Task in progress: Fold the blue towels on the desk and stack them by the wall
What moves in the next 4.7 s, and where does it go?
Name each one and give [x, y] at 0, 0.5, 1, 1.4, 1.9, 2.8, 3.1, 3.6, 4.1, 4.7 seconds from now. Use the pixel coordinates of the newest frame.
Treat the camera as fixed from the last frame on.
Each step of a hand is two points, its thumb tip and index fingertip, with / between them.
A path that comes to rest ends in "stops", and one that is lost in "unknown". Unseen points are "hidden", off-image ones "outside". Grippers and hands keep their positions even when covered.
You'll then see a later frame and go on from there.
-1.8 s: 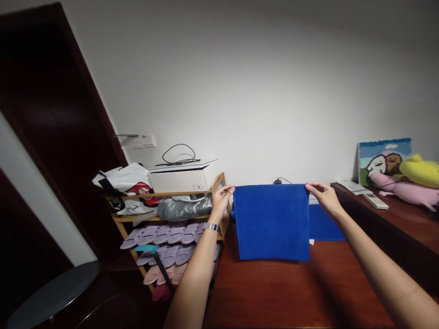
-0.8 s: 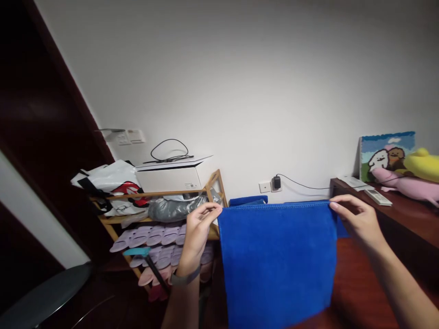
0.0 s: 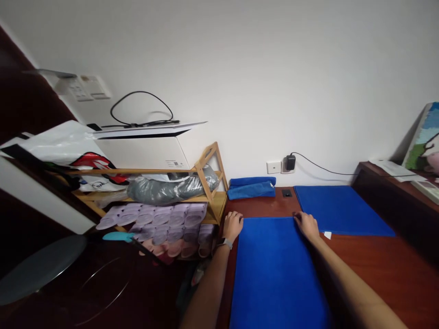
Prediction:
dark blue towel: [276, 267] [279, 268] [287, 287] [293, 305] [283, 304] stops
left hand: [243, 218]/[246, 218] [268, 229]/[266, 218] [263, 249]/[263, 235] [265, 267]/[261, 247] [285, 245]/[284, 231] [285, 246]/[280, 232] [246, 239]/[241, 226] [278, 249]/[277, 234] [244, 250]/[239, 235] [273, 262]/[272, 242]
right hand: [297, 216]/[294, 214] [276, 227]/[278, 216] [291, 263]/[297, 247] [291, 247]/[290, 232] [293, 240]/[291, 228] [297, 244]/[298, 230] [296, 243]/[298, 229] [294, 245]/[296, 231] [294, 245]/[297, 231] [296, 267]/[299, 249]

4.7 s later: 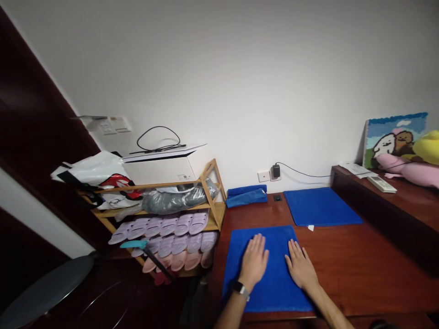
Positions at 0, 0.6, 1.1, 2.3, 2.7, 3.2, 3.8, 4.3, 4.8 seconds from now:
dark blue towel: [270, 267] [270, 267] [270, 267] [270, 267] [270, 267] [268, 265] [290, 284] [327, 224] [318, 186]
left hand: [266, 251]/[265, 236] [241, 264]/[234, 250] [287, 274]/[286, 255] [286, 241]/[284, 230] [238, 247]/[236, 235] [222, 322]/[235, 308] [228, 285]/[233, 281] [279, 193]/[278, 193] [295, 198]/[297, 199]
right hand: [286, 256]/[288, 242] [286, 255]/[288, 242] [287, 277]/[287, 259] [285, 240]/[284, 229] [284, 236]/[286, 227] [321, 324]/[308, 303] [383, 295]/[352, 275] [359, 186]/[352, 185] [358, 189]/[354, 187]

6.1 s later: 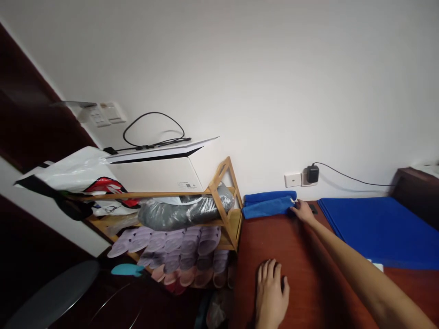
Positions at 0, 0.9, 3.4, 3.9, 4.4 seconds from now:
lighter blue stained towel: [269, 207] outside outside outside outside
left hand: [280, 280]/[282, 265] outside outside outside [259, 289]/[261, 276]
right hand: [292, 208]/[293, 202] outside outside outside outside

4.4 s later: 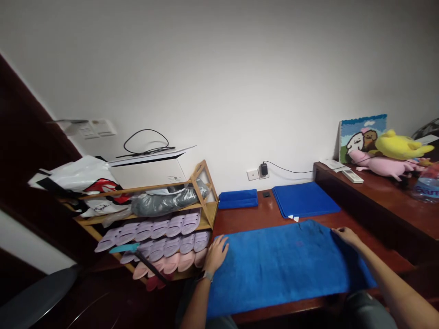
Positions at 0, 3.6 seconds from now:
lighter blue stained towel: [285, 261] [286, 250]
right hand: [331, 227]/[333, 231] [319, 215]/[316, 212]

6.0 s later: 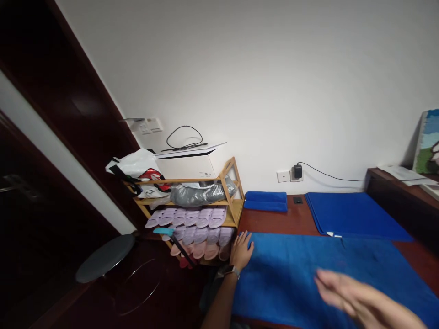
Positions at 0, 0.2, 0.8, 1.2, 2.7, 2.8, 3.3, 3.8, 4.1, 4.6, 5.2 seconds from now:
left hand: [251, 242]/[251, 233] [251, 242]/[251, 233] [251, 242]/[251, 232] [257, 240]/[257, 229] [250, 246]/[247, 234] [253, 246]/[251, 234] [262, 274]/[261, 257] [291, 287]/[292, 266] [256, 286]/[255, 266] [261, 247]/[261, 235] [248, 241]/[246, 232]
right hand: [311, 283]/[301, 262] [296, 246]/[291, 237] [383, 260]/[377, 250] [343, 246]/[340, 235] [388, 257]/[389, 246] [377, 255]/[378, 244] [339, 278]/[334, 260] [330, 293]/[325, 270] [388, 317]/[372, 294] [338, 251]/[336, 238] [388, 253]/[387, 244]

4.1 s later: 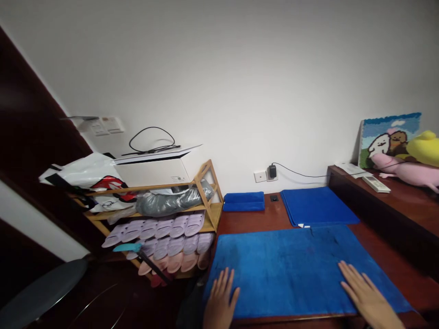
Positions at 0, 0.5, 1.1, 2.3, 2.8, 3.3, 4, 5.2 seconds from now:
lighter blue stained towel: [295, 270] [295, 270] [295, 270] [295, 268] [282, 270] [243, 278] [239, 286] outside
left hand: [236, 289]/[235, 270] [240, 249]/[240, 237] [228, 246]/[225, 236] unknown
right hand: [346, 291]/[335, 274] [308, 242]/[307, 230] [345, 237]/[345, 230] [340, 224]/[346, 228] [308, 206]/[306, 204] [223, 242]/[220, 242] [226, 242]/[221, 240] [314, 217]/[308, 213]

